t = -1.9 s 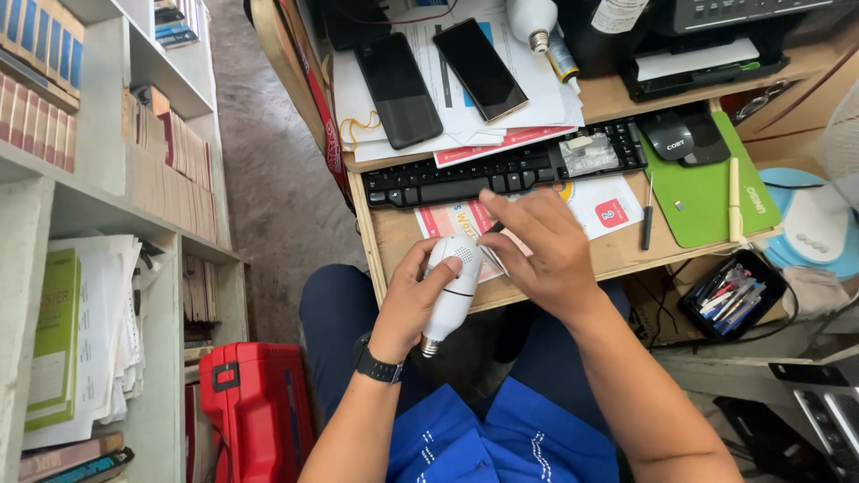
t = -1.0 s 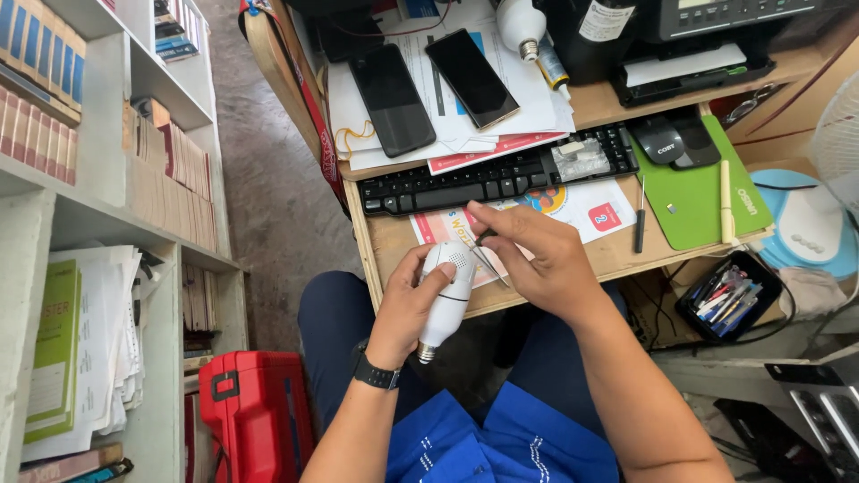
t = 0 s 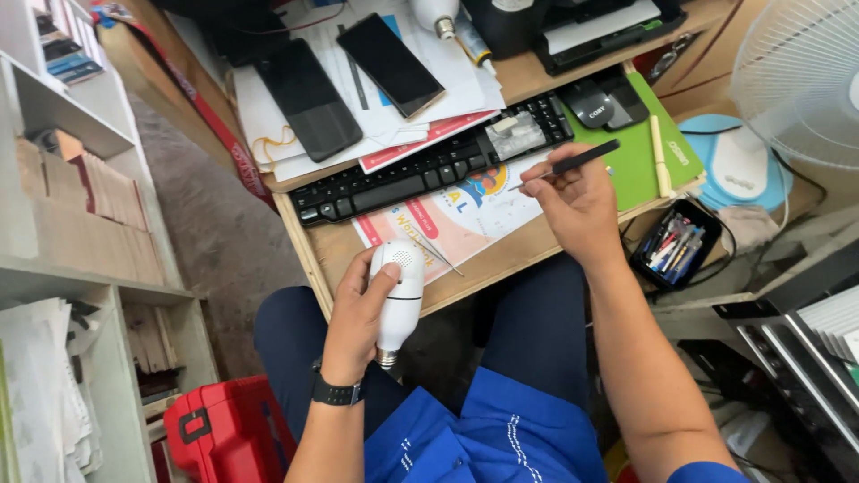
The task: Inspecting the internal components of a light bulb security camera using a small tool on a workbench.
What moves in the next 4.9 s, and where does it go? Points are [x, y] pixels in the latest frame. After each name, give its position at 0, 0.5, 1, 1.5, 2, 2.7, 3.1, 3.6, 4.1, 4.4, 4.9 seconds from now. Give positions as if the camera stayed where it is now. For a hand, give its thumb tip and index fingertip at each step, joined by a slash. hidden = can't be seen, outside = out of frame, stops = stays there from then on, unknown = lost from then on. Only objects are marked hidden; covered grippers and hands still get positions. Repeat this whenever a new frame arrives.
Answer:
black precision screwdriver: [569, 164] [548, 196] [556, 196] [546, 196] [546, 193] [547, 190] [529, 205] [490, 234] [537, 190] [503, 205] [575, 160]
right hand: [531, 180]/[552, 158] [522, 200]/[526, 194] [529, 200]/[536, 194] [524, 199]/[527, 193] [522, 199]/[525, 192] [522, 194]/[526, 189] [514, 209]/[513, 203] [499, 221]/[499, 225] [523, 200]/[526, 191] [513, 206]/[515, 205] [545, 175]/[554, 171]

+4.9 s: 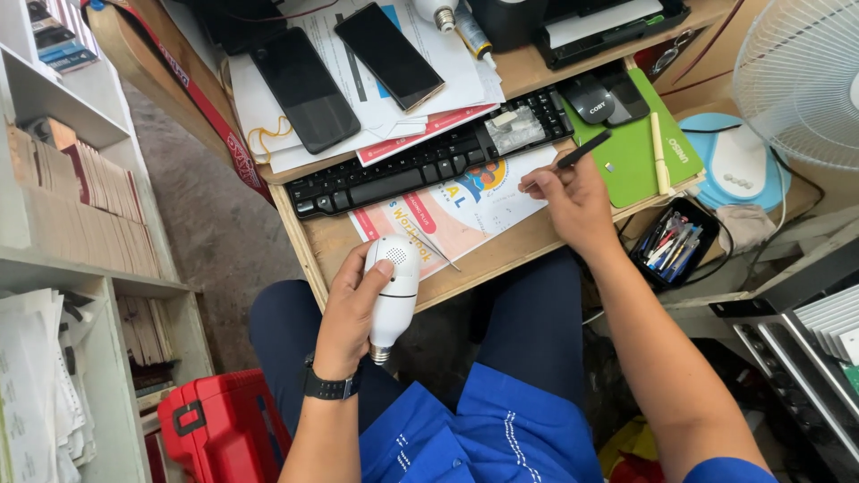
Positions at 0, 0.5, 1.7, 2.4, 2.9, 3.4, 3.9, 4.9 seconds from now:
black precision screwdriver: [572, 157] [547, 183] [556, 196] [568, 174] [553, 199] [538, 212] [531, 208] [530, 204]
right hand: [541, 172]/[551, 168] [523, 188]/[531, 185] [530, 197]/[535, 197] [544, 180]/[545, 176] [520, 209]/[523, 204] [511, 215]/[511, 214] [510, 215]/[507, 212] [512, 208]/[509, 209]

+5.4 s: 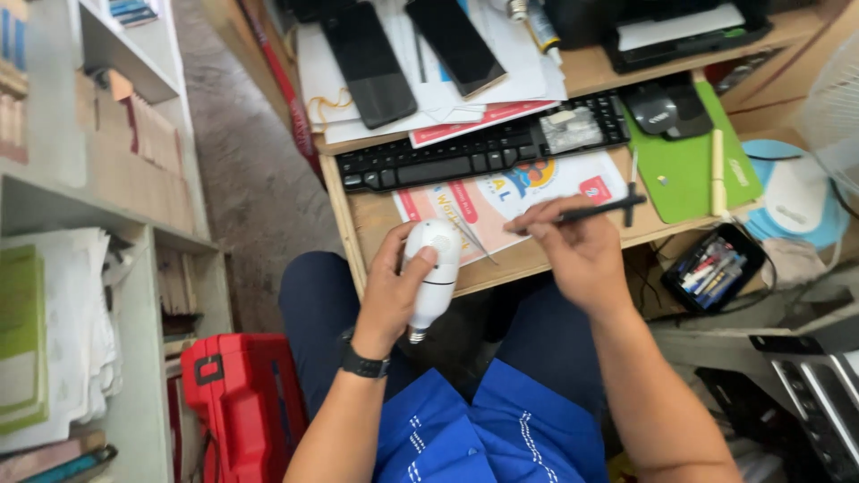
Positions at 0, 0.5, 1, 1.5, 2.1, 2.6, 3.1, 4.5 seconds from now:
black precision screwdriver: [580, 213] [505, 253] [482, 246] [471, 235] [449, 231] [453, 237] [451, 238] [458, 232]
left hand: [425, 248]/[418, 220] [416, 235]/[418, 223] stops
right hand: [529, 223]/[539, 219] [455, 256]/[462, 256] [446, 247]/[447, 248] [443, 247]/[440, 227] [448, 233]/[454, 190] [448, 238]/[450, 207] [449, 234]/[447, 205] [447, 235]/[452, 191]

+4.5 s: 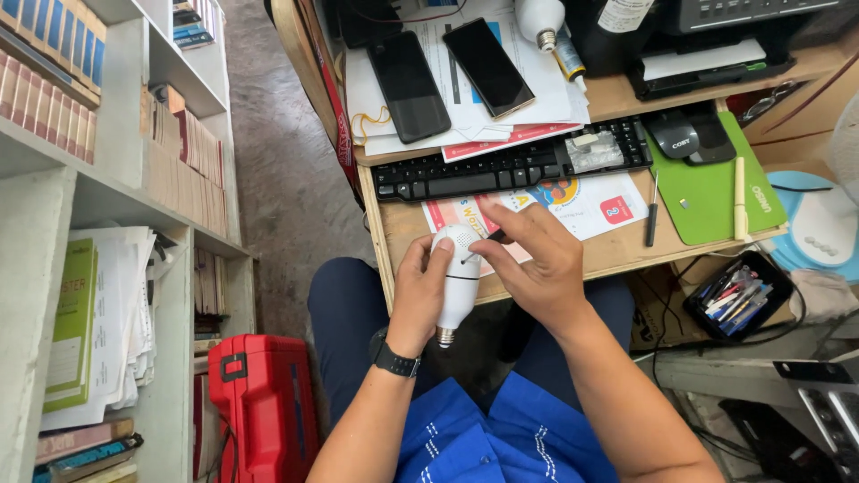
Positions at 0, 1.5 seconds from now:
black precision screwdriver: [491, 239] [509, 240]
right hand: [480, 242]/[488, 200] [501, 245]/[532, 187]

